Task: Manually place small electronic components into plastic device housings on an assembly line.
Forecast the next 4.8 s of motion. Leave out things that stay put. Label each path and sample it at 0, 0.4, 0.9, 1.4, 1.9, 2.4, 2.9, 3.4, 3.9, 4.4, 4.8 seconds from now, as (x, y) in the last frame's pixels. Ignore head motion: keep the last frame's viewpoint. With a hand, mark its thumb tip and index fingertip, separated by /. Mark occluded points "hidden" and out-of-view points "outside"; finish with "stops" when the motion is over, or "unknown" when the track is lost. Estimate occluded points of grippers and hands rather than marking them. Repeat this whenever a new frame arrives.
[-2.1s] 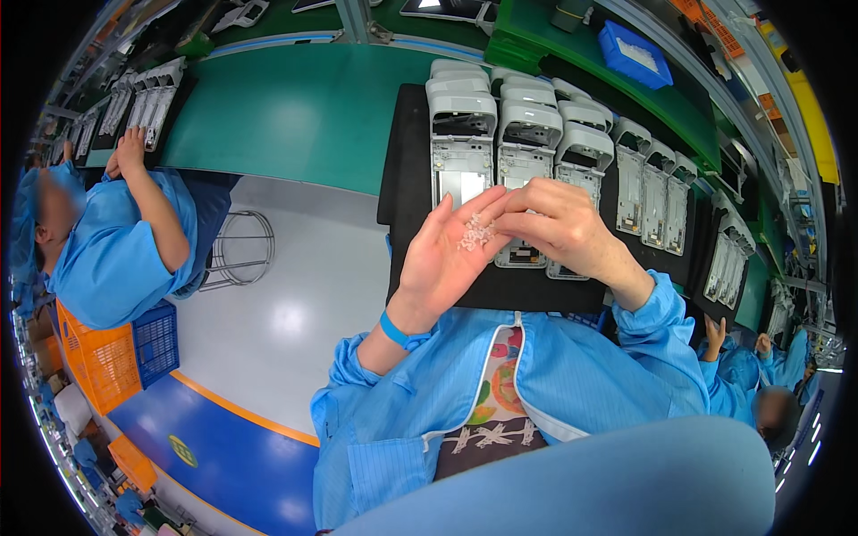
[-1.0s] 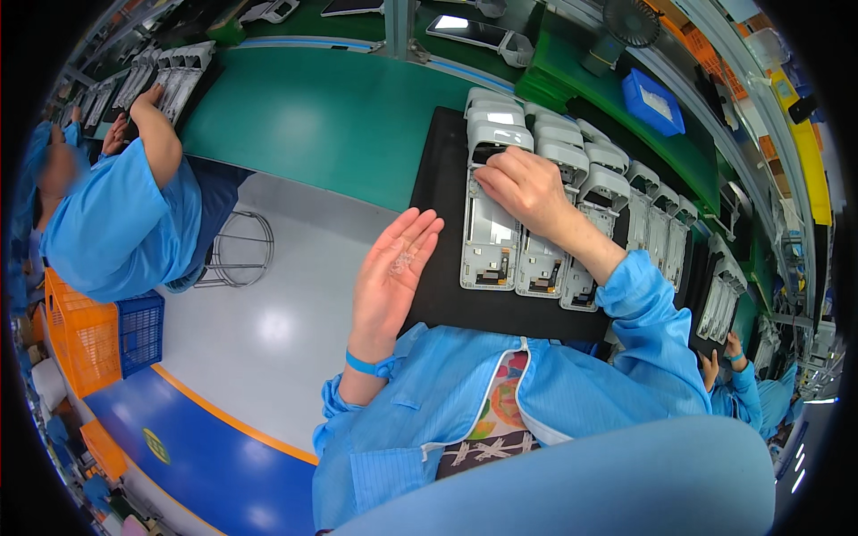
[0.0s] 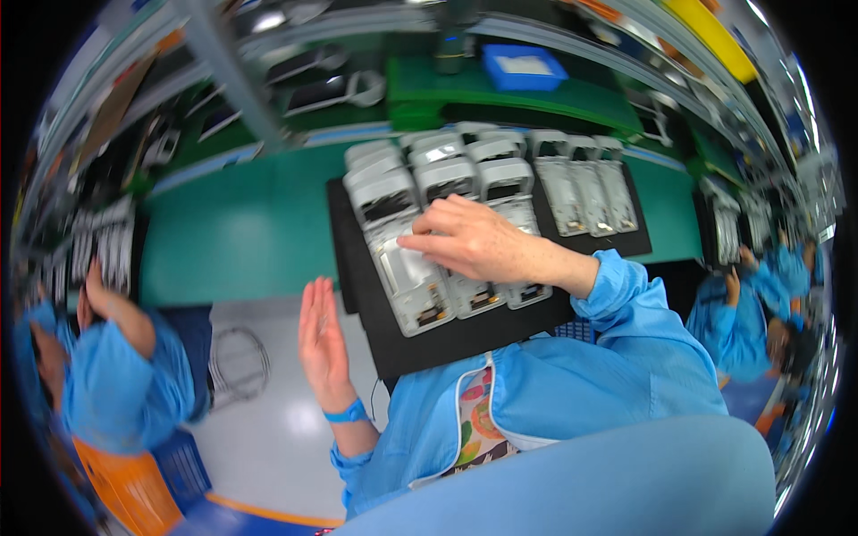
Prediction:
handful of small clear plastic parts: (323, 330) (306, 319) hidden hidden hidden (326, 308) (490, 248) (515, 240) (348, 334) (272, 344) (257, 351)
stack of black trays with white housings: (453, 255) (453, 255) (453, 255) (453, 255) (453, 255) (476, 254) (608, 248) (617, 236) (641, 228) stops
black tray with three white housings: (587, 196) (587, 196) (579, 201) (655, 216) (696, 214) stops
left hand: (312, 306)/(315, 282) (305, 285)/(302, 266) (283, 279)/(284, 261) (278, 296)/(270, 274) (295, 274)/(289, 258) (335, 270)/(333, 254) (498, 223)/(500, 213) (529, 218)/(533, 208) (351, 311)/(357, 291) (261, 319)/(262, 301) (248, 328)/(250, 310)
right hand: (438, 253)/(413, 239) (617, 204)/(629, 184) (630, 218)/(635, 221) (692, 230)/(696, 234) (631, 212)/(627, 194) (564, 258)/(569, 218) (658, 264)/(661, 241) (670, 244)/(671, 230) (580, 258)/(580, 244) (278, 292)/(278, 300) (281, 280)/(287, 292)

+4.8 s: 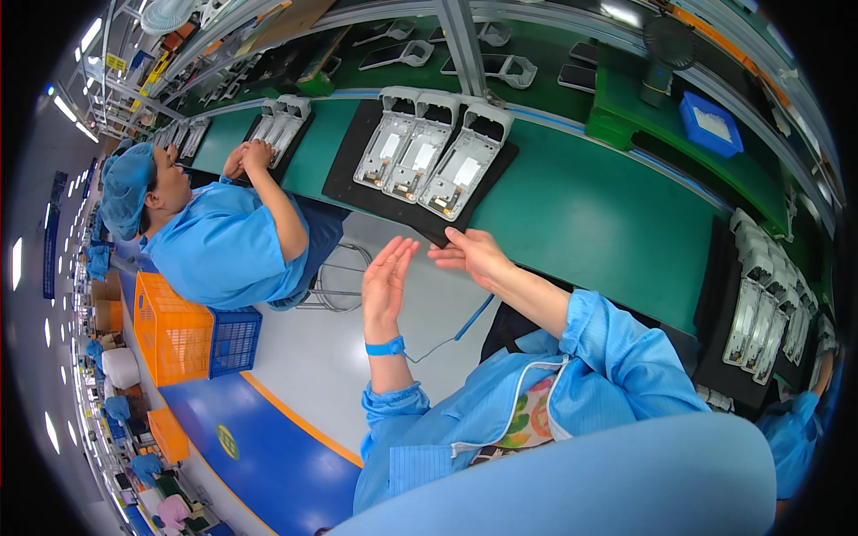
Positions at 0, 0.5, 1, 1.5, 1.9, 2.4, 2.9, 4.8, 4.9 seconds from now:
handful of small clear plastic parts: (391, 277) (452, 317) (527, 309) (609, 298) (628, 294) (629, 294) (606, 285) (605, 271) (604, 269)
black tray with three white housings: (422, 161) (546, 223) (615, 237) (598, 239) (606, 238) stops
black tray with three white housings: (432, 172) (536, 227) (605, 237) (594, 240) (611, 239) stops
left hand: (395, 254)/(402, 239) (461, 299)/(475, 292) (529, 312)/(544, 312) (604, 256)/(637, 273) (616, 248)/(653, 274) (627, 260)/(652, 271) (623, 275)/(638, 261) (600, 244)/(626, 239) (600, 245)/(623, 238)
right hand: (448, 225)/(445, 238) (607, 307)/(593, 311) (680, 287)/(697, 269) (655, 256)/(674, 228) (649, 293)/(653, 285) (647, 287)/(651, 281) (653, 223)/(656, 219) (616, 266)/(619, 256) (618, 264)/(622, 256)

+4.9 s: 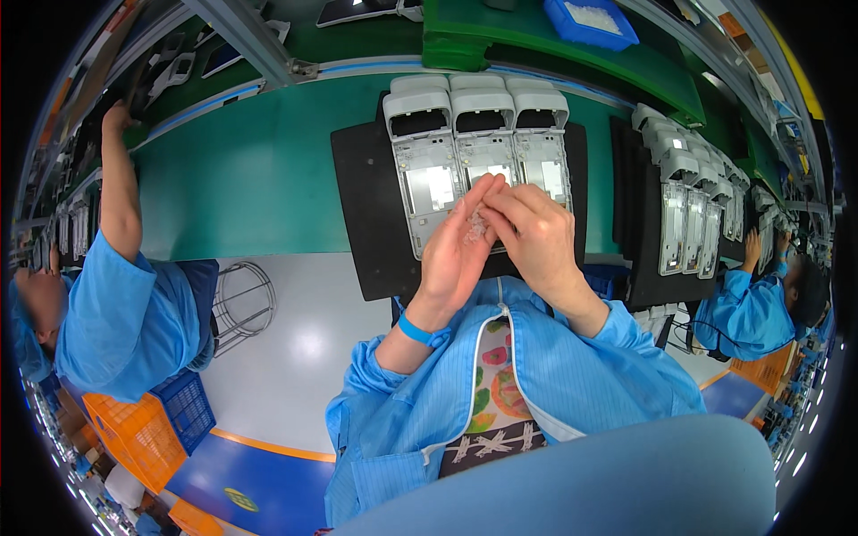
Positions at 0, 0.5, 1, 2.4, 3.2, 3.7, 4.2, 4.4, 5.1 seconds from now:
handful of small clear plastic parts: (476, 225) (458, 227) (443, 234) (423, 242) (336, 272) (342, 264) (322, 269) (303, 280) (327, 272)
left hand: (460, 200)/(492, 177) (451, 203)/(473, 179) (437, 208)/(462, 186) (398, 219)/(433, 187) (320, 256)/(330, 224) (329, 249)/(343, 218) (314, 244)/(326, 216) (306, 245)/(320, 218) (323, 234)/(335, 208)
right hand: (492, 213)/(493, 203) (490, 168)/(492, 163) (484, 153)/(476, 145) (450, 233)/(441, 222) (420, 146)/(416, 144) (442, 164)/(422, 150) (570, 189)/(585, 161) (549, 185)/(555, 166) (558, 184)/(558, 163)

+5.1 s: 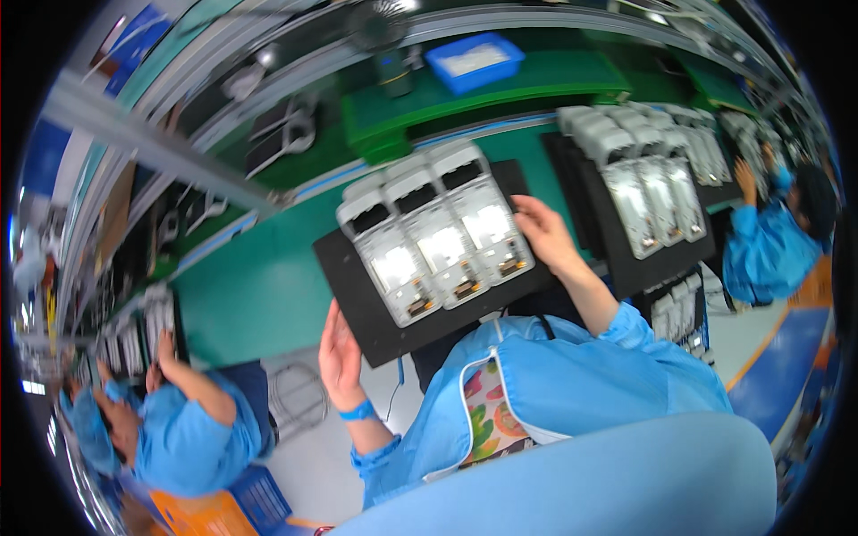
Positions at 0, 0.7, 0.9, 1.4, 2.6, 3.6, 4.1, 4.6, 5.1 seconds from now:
handful of small clear plastic parts: (342, 351) (345, 342) (405, 307) (524, 201) (495, 251) (472, 287) (458, 280) (431, 311) (420, 330)
black tray with three white housings: (432, 248) (471, 234) (545, 222) (650, 179) (608, 92) stops
black tray with three white housings: (437, 241) (437, 241) (437, 241) (437, 241) (437, 241) (437, 241) (437, 241) (417, 252) (396, 263)
left hand: (331, 322)/(337, 299) (336, 313)/(345, 285) (393, 276)/(408, 254) (528, 166)/(545, 161) (470, 213)/(517, 202) (434, 260)/(486, 243) (439, 255)/(474, 240) (415, 291)/(445, 273) (407, 312)/(435, 290)
right hand: (515, 217)/(510, 198) (578, 219)/(571, 195) (641, 217)/(635, 195) (714, 173)/(705, 158) (675, 157)/(672, 143) (486, 276)/(481, 267) (480, 211)/(478, 206) (485, 196)/(486, 191) (419, 221)/(415, 216)

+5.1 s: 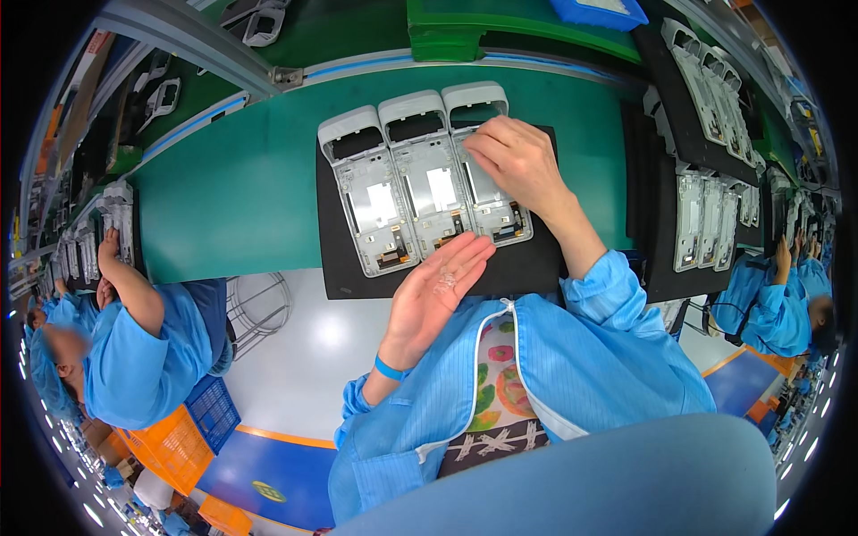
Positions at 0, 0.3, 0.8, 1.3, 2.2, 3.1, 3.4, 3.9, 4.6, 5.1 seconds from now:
handful of small clear plastic parts: (448, 280) (446, 274) (441, 271) (426, 246) (428, 237) (414, 243) (410, 245) (389, 252) (381, 248) (385, 257)
left hand: (440, 256)/(472, 234) (446, 260)/(471, 225) (441, 256)/(468, 220) (394, 218)/(448, 189) (394, 229)/(414, 179) unknown
right hand: (477, 149)/(476, 143) (478, 143)/(476, 139) (486, 145)/(476, 138) (482, 165)/(475, 155) (442, 220)/(441, 212) (428, 219)/(426, 209) (427, 195)/(424, 188) (426, 153)/(422, 149) (423, 184)/(409, 173) (421, 271)/(397, 262)

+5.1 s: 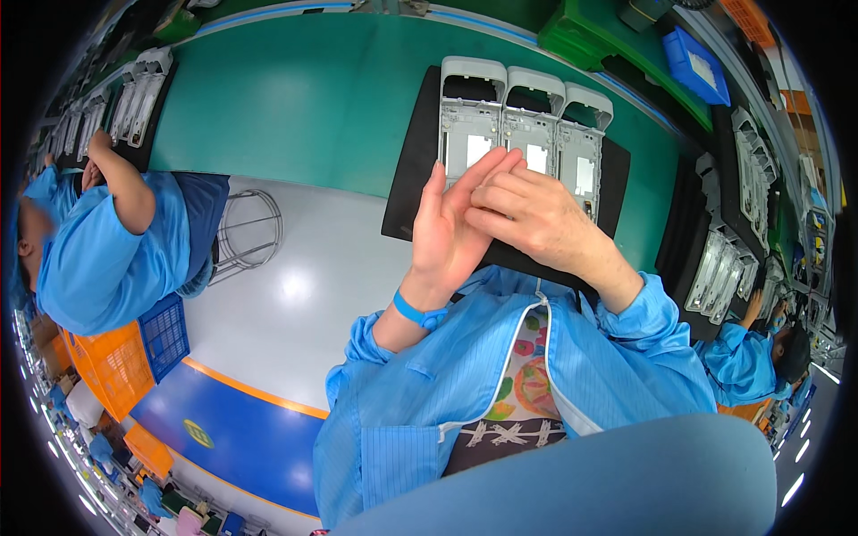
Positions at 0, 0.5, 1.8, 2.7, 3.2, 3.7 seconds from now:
handful of small clear plastic parts: (461, 208) (457, 219) (385, 209) (658, 185) (670, 159) (669, 228)
black tray with three white housings: (748, 181) (748, 181) (748, 181) (722, 165) (743, 185) (754, 243)
left hand: (435, 163)/(506, 150) (441, 180)/(483, 162) (374, 192)/(395, 159) (676, 170)/(676, 167) (696, 141)/(693, 137) (691, 208)/(696, 200)
right hand: (498, 233)/(482, 215) (478, 195)/(477, 188) (477, 127)/(464, 113) (762, 220)/(761, 220) (764, 195)/(757, 190) (778, 264)/(774, 250)

